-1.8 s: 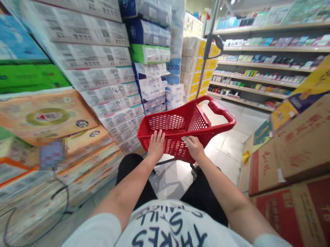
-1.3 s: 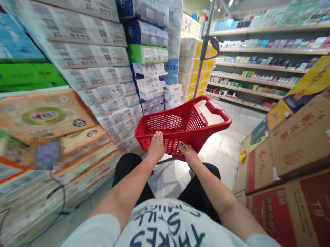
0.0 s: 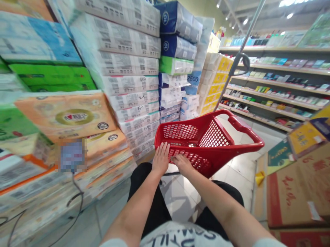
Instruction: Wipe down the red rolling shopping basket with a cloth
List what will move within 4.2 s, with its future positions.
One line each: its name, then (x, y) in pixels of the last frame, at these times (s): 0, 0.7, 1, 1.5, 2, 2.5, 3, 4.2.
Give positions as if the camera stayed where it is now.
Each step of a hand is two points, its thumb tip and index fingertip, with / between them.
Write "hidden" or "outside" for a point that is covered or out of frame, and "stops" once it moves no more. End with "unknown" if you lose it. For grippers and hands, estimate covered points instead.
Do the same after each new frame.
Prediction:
small white cloth: (174, 159) (178, 154) (186, 157) (199, 155) (208, 159) (201, 153) (186, 151) (170, 157)
right hand: (174, 161)/(171, 159) (180, 160)/(177, 157) (188, 161)/(185, 159) (201, 159)/(197, 156) (212, 160)/(208, 156) (206, 160)/(201, 153) (189, 156)/(184, 153) (168, 161)/(166, 159)

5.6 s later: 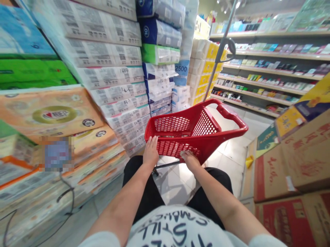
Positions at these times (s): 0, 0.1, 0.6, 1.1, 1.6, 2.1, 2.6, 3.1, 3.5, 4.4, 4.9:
small white cloth: (183, 154) (182, 152) (189, 152) (196, 151) (184, 147) (177, 146) (169, 146) (164, 146) (163, 149) (161, 149) (168, 150)
right hand: (183, 156)/(179, 153) (185, 155)/(180, 152) (192, 155)/(187, 151) (198, 157)/(194, 152) (187, 151)/(183, 148) (180, 150)/(175, 146) (172, 149)/(168, 146) (166, 149)/(162, 147) (164, 152)/(161, 150) (161, 153)/(159, 151) (169, 152)/(167, 150)

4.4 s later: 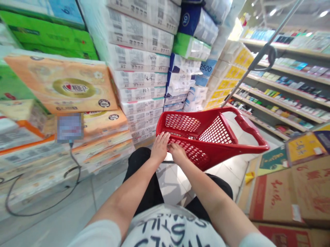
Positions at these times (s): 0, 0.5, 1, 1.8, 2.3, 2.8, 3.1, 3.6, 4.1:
small white cloth: (170, 146) (177, 149) (185, 146) (197, 153) (202, 159) (203, 159) (199, 148) (194, 156) (183, 145)
left hand: (165, 145)/(170, 135) (165, 144)/(169, 134) (166, 144)/(171, 134) (178, 147)/(185, 135) (181, 146)/(189, 137) (179, 146)/(186, 136) (179, 147)/(186, 136) (171, 144)/(177, 132) (168, 143)/(173, 132)
right hand: (170, 150)/(168, 148) (178, 152)/(175, 149) (186, 151)/(183, 147) (199, 158)/(195, 152) (204, 161)/(200, 156) (203, 162)/(200, 158) (200, 150)/(197, 147) (195, 159)/(191, 155) (185, 151)/(182, 146)

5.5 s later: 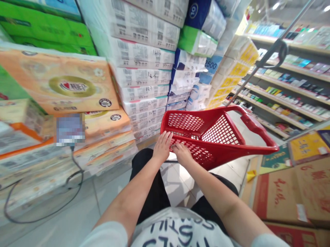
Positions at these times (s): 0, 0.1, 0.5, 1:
small white cloth: (173, 146) (173, 142) (174, 149) (180, 144)
right hand: (175, 150)/(172, 147) (174, 147)/(171, 144) (175, 151)/(173, 150) (182, 149)/(179, 146)

